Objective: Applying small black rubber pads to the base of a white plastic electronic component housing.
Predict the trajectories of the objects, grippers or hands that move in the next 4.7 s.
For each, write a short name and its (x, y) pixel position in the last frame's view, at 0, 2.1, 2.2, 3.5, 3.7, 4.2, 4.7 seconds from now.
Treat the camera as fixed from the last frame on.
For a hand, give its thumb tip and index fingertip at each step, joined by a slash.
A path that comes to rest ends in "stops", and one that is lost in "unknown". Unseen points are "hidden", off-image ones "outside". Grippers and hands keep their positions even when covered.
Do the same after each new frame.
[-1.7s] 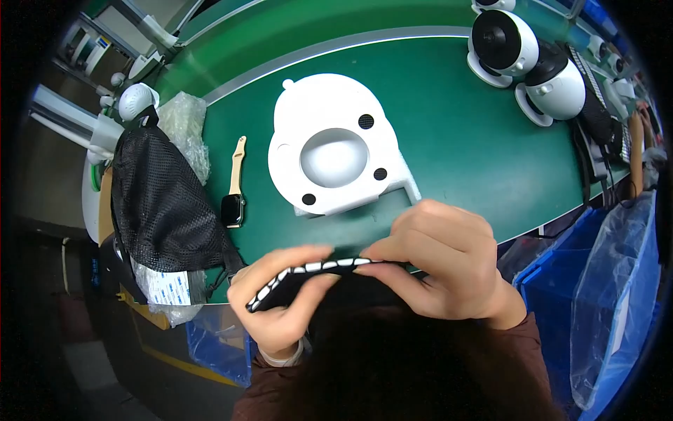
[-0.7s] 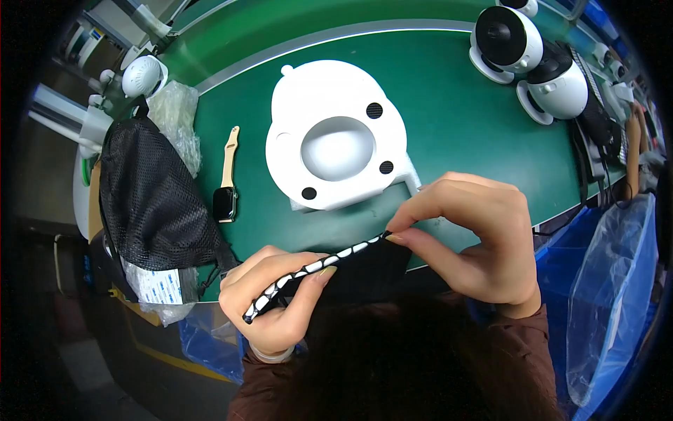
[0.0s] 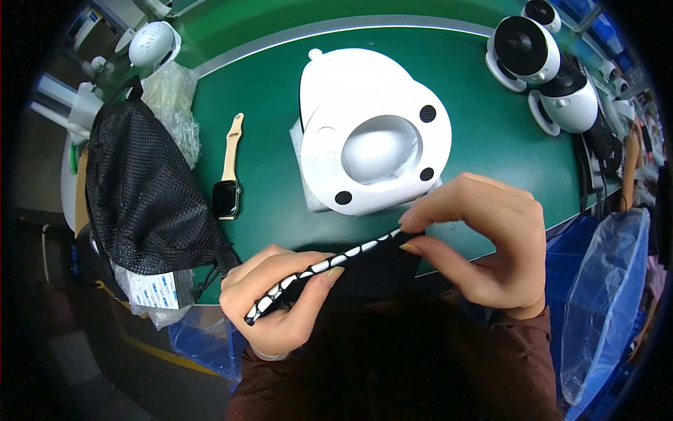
black sheet of adhesive rubber pads: (347, 274) (333, 263) (336, 266) (362, 285) (346, 265) (367, 281) (402, 290)
white round housing with ring base: (370, 132) (394, 17) (380, 8) outside stops
white round housing with ring base: hidden outside outside outside outside (389, 125) (381, 109)
left hand: (330, 268)/(318, 254) (313, 263)/(300, 245) (313, 266)/(301, 248) (341, 282)/(342, 256) (336, 274)/(331, 253) (339, 270)/(328, 262) (378, 275)/(359, 242)
right hand: (422, 240)/(426, 218) outside outside (259, 8)/outside outside (368, 99)/(403, 89) (446, 270)/(468, 248)

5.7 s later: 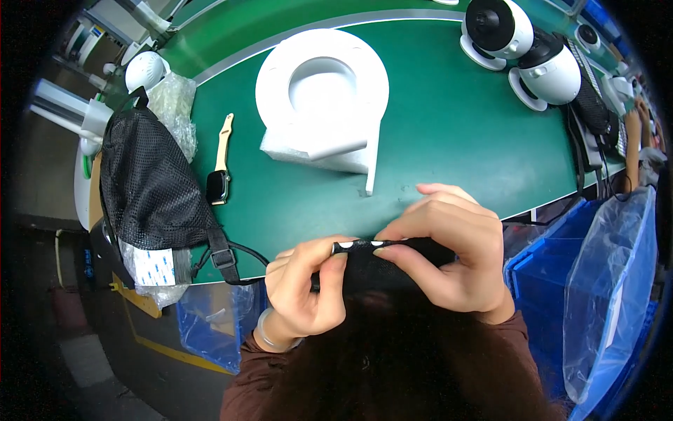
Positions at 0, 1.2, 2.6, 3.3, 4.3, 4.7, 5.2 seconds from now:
black sheet of adhesive rubber pads: (379, 269) (355, 222) (341, 247) (357, 218) (356, 215) (342, 219) (342, 243)
small black rubber pad: (374, 245) (319, 144) (291, 160) stops
small black rubber pad: hidden hidden (341, 220) (395, 122) (378, 122) (363, 128) (363, 128)
left hand: (336, 248)/(343, 237) (324, 191)/(326, 177) (311, 229)/(309, 215) (314, 202)/(309, 190) (307, 199)/(304, 187) (284, 219)/(282, 206) (325, 228)/(315, 217)
right hand: (390, 253)/(392, 236) (340, 134)/(341, 118) (363, 226)/(356, 207) (411, 123)/(414, 113) (389, 114)/(406, 76) (379, 126)/(378, 105) (373, 216)/(372, 207)

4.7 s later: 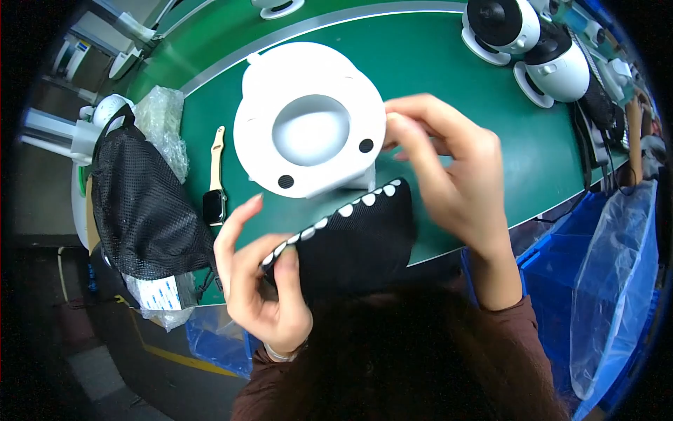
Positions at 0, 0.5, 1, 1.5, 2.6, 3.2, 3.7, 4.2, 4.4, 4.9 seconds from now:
black sheet of adhesive rubber pads: (347, 244) (350, 273) (335, 247) (350, 236) (341, 236) (344, 274) (335, 265) (335, 253) (332, 245) (336, 244)
small black rubber pad: hidden (365, 241) (352, 263) (360, 92) (382, 96) stops
small black rubber pad: hidden hidden hidden hidden hidden (359, 241) (352, 232) (267, 130) (270, 132) (273, 128)
left hand: (286, 248)/(282, 235) (329, 255)/(319, 246) (304, 238)/(293, 229) (304, 215)/(293, 201) (294, 222)/(283, 207) (320, 257)/(313, 241) (306, 240)/(298, 228) (305, 238)/(297, 220) (308, 239)/(297, 221) (313, 238)/(302, 220)
right hand: (384, 143)/(382, 117) (381, 242)/(380, 236) (396, 236)/(386, 233) (370, 81)/(378, 82) (381, 68)/(388, 35) (380, 240)/(379, 228) (386, 236)/(382, 231) (288, 114)/(291, 102) (291, 115)/(295, 105) (300, 120)/(290, 100)

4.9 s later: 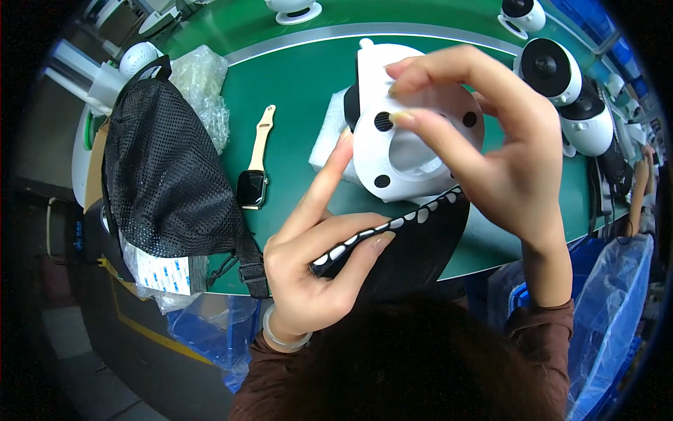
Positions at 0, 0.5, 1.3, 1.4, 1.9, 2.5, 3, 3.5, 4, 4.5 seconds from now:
black sheet of adhesive rubber pads: (405, 247) (402, 245) (413, 249) (415, 248) (413, 241) (412, 242) (404, 246) (406, 245) (412, 242) (375, 264)
white round housing with ring base: (410, 121) (410, 121) (410, 121) (410, 121) (410, 121) (410, 121) (410, 121) (410, 121) (425, 109) outside
small black rubber pad: (382, 181) (382, 181) (382, 181) (382, 181) (382, 181) (382, 181) (382, 181) (382, 181) (403, 151) hidden
small black rubber pad: (470, 119) (470, 119) (470, 119) (470, 119) (470, 119) (470, 119) (470, 119) (470, 119) (482, 99) hidden
small black rubber pad: (384, 121) (376, 123) (391, 124) (393, 120) (495, 86) (476, 126) (396, 128) (401, 122) (412, 74) hidden
left hand: (379, 238)/(377, 219) (381, 220)/(382, 198) (389, 213)/(387, 190) (391, 210)/(388, 189) (385, 208)/(381, 187) (385, 208)/(382, 186) (387, 209)/(385, 187) (388, 209)/(388, 188) (376, 217)/(379, 198) (339, 260)/(342, 243)
right hand: (412, 122)/(413, 101) (413, 127)/(395, 104) (435, 149)/(426, 116) (433, 141)/(429, 111) (518, 86)/(503, 70) (490, 125)/(490, 109) (427, 123)/(428, 109) (423, 118)/(432, 98) (422, 55)/(409, 52) outside

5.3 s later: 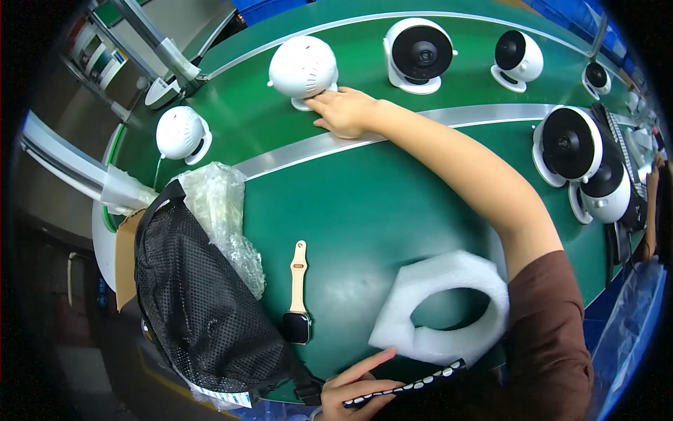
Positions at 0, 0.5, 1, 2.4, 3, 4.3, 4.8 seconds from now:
black sheet of adhesive rubber pads: (415, 389) (423, 407) (427, 396) (423, 382) (431, 405) (420, 387) (420, 386)
white round housing with ring base: (303, 71) (348, 84) (482, 381) (437, 364) (433, 324) stops
white foam ring holder: (444, 307) (429, 320) stops
left hand: (391, 393)/(393, 384) (409, 402)/(420, 395) (406, 397)/(414, 390) (399, 375)/(398, 366) (407, 390)/(404, 387) (416, 369)/(416, 363) (414, 368)/(415, 361)
right hand: (317, 126)/(310, 105) (333, 45)/(351, 26) (459, 334)/(475, 285) (433, 324)/(430, 290) (469, 383)/(477, 380) (427, 354)/(432, 355) (427, 351)/(431, 352)

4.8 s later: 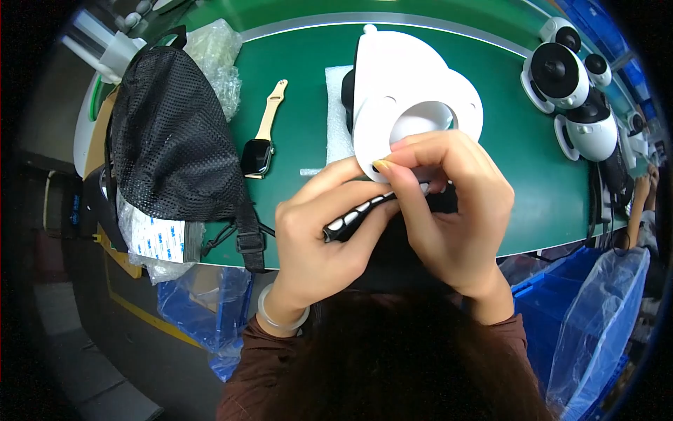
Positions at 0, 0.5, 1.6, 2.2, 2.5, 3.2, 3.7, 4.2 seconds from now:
black sheet of adhesive rubber pads: (391, 232) (385, 258) (377, 235) (390, 231) (390, 229) (395, 253) (432, 276) (422, 283)
small black rubber pad: (376, 166) (355, 159) stops
small black rubber pad: hidden hidden (474, 175) (450, 160) (448, 159) stops
left hand: (385, 204)/(388, 183) (343, 256)/(346, 233) (340, 223)/(335, 203) (359, 204)/(356, 185) (359, 202)/(357, 182) (344, 259)/(339, 228) (396, 243)/(391, 240) (400, 252)/(414, 243)
right hand: (404, 162)/(410, 153) (449, 235)/(455, 208) (479, 176)/(481, 172) (456, 163)/(461, 157) (454, 161)/(458, 156) (434, 265)/(472, 177) (462, 254)/(490, 207) (438, 262)/(447, 242)

